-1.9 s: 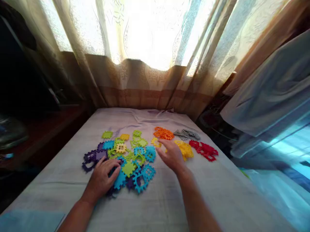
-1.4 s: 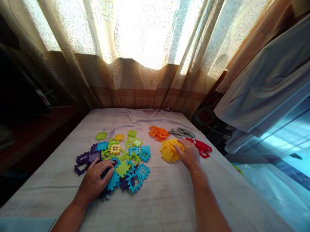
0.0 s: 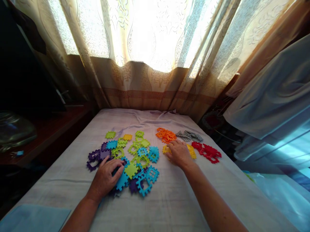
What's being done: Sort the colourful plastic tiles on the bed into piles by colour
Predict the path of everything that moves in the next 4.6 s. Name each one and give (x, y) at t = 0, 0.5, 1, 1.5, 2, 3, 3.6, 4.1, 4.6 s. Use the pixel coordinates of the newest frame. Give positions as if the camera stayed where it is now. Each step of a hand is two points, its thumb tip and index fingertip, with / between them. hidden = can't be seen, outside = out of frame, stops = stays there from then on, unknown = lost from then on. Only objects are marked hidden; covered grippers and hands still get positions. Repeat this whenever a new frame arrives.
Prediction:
solid yellow tile: (127, 137) (127, 137) (127, 138) (190, 154) hidden hidden hidden hidden hidden
blue window tile: (152, 174) (152, 174) (152, 174) (152, 174) (152, 174) (152, 174) (148, 188) (144, 185) (144, 186)
blue arch-frame tile: (144, 185) (144, 185) (144, 185) (144, 185) (144, 185) (144, 185) (145, 211) (137, 217) (137, 217)
solid lime green tile: (131, 170) (131, 170) (131, 170) (131, 170) (131, 170) (131, 170) (128, 184) (124, 178) (121, 179)
left hand: (123, 169)/(123, 168) (122, 168)/(123, 169) (123, 168)/(123, 169) (123, 169)/(123, 168) (123, 168)/(122, 165) (120, 145)/(121, 141) outside/(133, 186) (127, 203)/(124, 182) (126, 207)/(128, 188)
right hand: (168, 152)/(168, 148) (132, 143)/(131, 139) (131, 139)/(132, 139) (191, 159)/(186, 156) (188, 169)/(182, 163) (135, 138)/(136, 134) (149, 173)/(150, 161) (154, 176)/(150, 168) (149, 191)/(146, 186)

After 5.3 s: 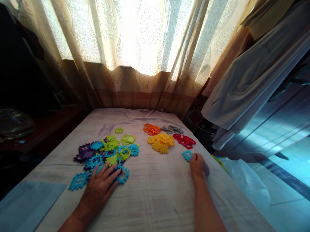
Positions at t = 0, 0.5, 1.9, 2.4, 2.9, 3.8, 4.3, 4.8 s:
blue toothed tile: hidden (124, 155) (181, 154) (186, 154) (186, 154) hidden hidden hidden
blue cut-out tile: hidden (134, 150) (134, 150) (133, 151) (170, 147) (184, 154) stops
blue ring tile: hidden hidden (114, 165) (114, 165) (114, 165) (114, 165) (120, 161) (176, 155)
left hand: (116, 182)/(121, 171) (120, 181)/(123, 173) (111, 175)/(113, 165) (104, 172)/(108, 165) (103, 171)/(109, 163) (104, 171)/(107, 162) stops
right hand: (194, 155)/(193, 155) (138, 168)/(138, 166) (177, 152)/(179, 151) (134, 155)/(134, 148) (169, 150)/(174, 146) (124, 167)/(123, 161) (121, 165)/(123, 159) (181, 154)/(181, 161)

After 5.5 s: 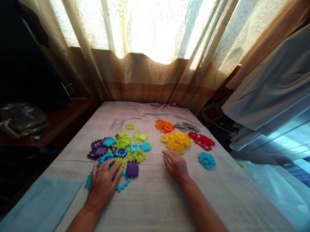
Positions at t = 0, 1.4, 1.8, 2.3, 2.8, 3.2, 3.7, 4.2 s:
solid blue tile: (146, 147) (197, 152) (200, 156) (201, 156) (201, 156) (201, 156) hidden hidden
blue window tile: (135, 148) (135, 148) (135, 148) (135, 148) (134, 148) (140, 143) (185, 154) (209, 160)
left hand: (119, 171)/(121, 162) (119, 171)/(121, 161) (120, 171)/(121, 162) (120, 172)/(122, 163) (120, 172)/(121, 161) (121, 172)/(121, 161) (121, 173)/(121, 162) (119, 180)/(122, 169)
right hand: (165, 155)/(161, 152) (193, 153)/(197, 148) (198, 154)/(198, 151) (136, 152)/(135, 143) (131, 154)/(134, 146) (135, 146)/(140, 139) (180, 154)/(183, 147) (183, 155)/(181, 151)

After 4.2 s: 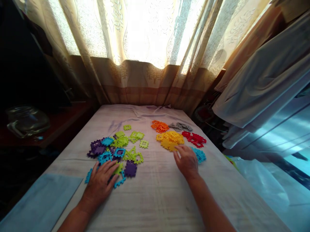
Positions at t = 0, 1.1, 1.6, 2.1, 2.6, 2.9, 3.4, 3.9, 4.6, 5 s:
blue open-frame tile: (119, 153) (179, 152) (191, 156) hidden hidden hidden hidden hidden hidden hidden
blue arch-frame tile: (120, 180) (120, 180) (120, 180) (118, 180) (129, 173) (175, 159) (187, 161) stops
solid blue tile: hidden hidden hidden (98, 175) (98, 175) (98, 174) (124, 173) (170, 163) (199, 162) (197, 161)
solid lime green tile: (119, 168) (117, 169) (116, 165) (95, 165) (87, 169) (88, 166) stops
left hand: (117, 176)/(119, 166) (117, 176)/(119, 165) (112, 171)/(115, 165) (89, 165)/(92, 161) (92, 167)/(94, 165) (99, 177)/(96, 167) (124, 180)/(122, 164) (146, 179)/(143, 160) (87, 174)/(91, 168) (85, 178)/(88, 170)
right hand: (175, 151)/(174, 147) (184, 153)/(182, 151) (192, 157)/(188, 153) (122, 184)/(120, 175) (125, 181)/(126, 169) (173, 160)/(176, 155) (168, 166)/(165, 162) (175, 161)/(171, 156) (204, 161)/(201, 155) (199, 162)/(196, 157)

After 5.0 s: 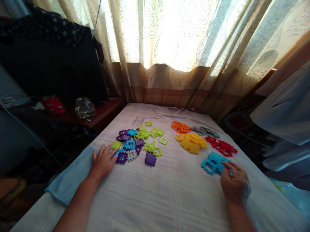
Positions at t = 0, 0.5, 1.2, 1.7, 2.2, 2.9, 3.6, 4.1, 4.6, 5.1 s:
blue window tile: hidden (121, 155) (166, 157) (217, 162) (220, 163) hidden hidden hidden hidden hidden
blue ring tile: (129, 144) (129, 144) (129, 144) (129, 144) (129, 144) (133, 141) (196, 157) (218, 163) hidden hidden
left hand: (114, 155)/(116, 150) (120, 156)/(122, 153) (162, 155)/(161, 160) (157, 154)/(156, 151) (125, 148)/(123, 144) (132, 145)/(132, 145) (170, 164)/(175, 156) (131, 149)/(133, 145) (132, 148)/(131, 144) (135, 147)/(134, 148)
right hand: (225, 167)/(221, 163) (220, 165)/(216, 162) (179, 162)/(177, 156) (222, 163)/(217, 160) (231, 167)/(226, 162) (218, 163)/(213, 159) (204, 159)/(201, 154) (237, 170)/(234, 166) (229, 167)/(230, 159) (201, 161)/(196, 155)

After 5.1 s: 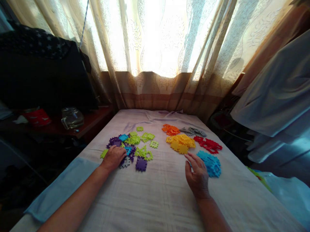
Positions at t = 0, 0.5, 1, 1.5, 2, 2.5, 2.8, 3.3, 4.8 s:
blue patterned tile: (128, 150) (129, 153) (143, 161) (204, 158) (206, 159) hidden hidden hidden hidden
solid blue tile: (124, 137) (124, 137) (124, 137) (124, 137) (124, 137) (124, 137) (139, 144) (190, 153) (202, 155)
left hand: (125, 154)/(125, 155) (132, 157)/(131, 151) (147, 163)/(144, 156) (151, 158)/(149, 153) (119, 142)/(119, 140) (123, 139)/(122, 140) (137, 145)/(136, 142) (154, 160)/(154, 154) (111, 150)/(107, 145)
right hand: (188, 161)/(184, 155) (175, 165)/(170, 159) (165, 168)/(164, 156) (201, 155)/(201, 153) (212, 158)/(212, 154) (197, 159)/(195, 155) (181, 159)/(179, 152) (194, 155)/(193, 150) (138, 136)/(138, 133)

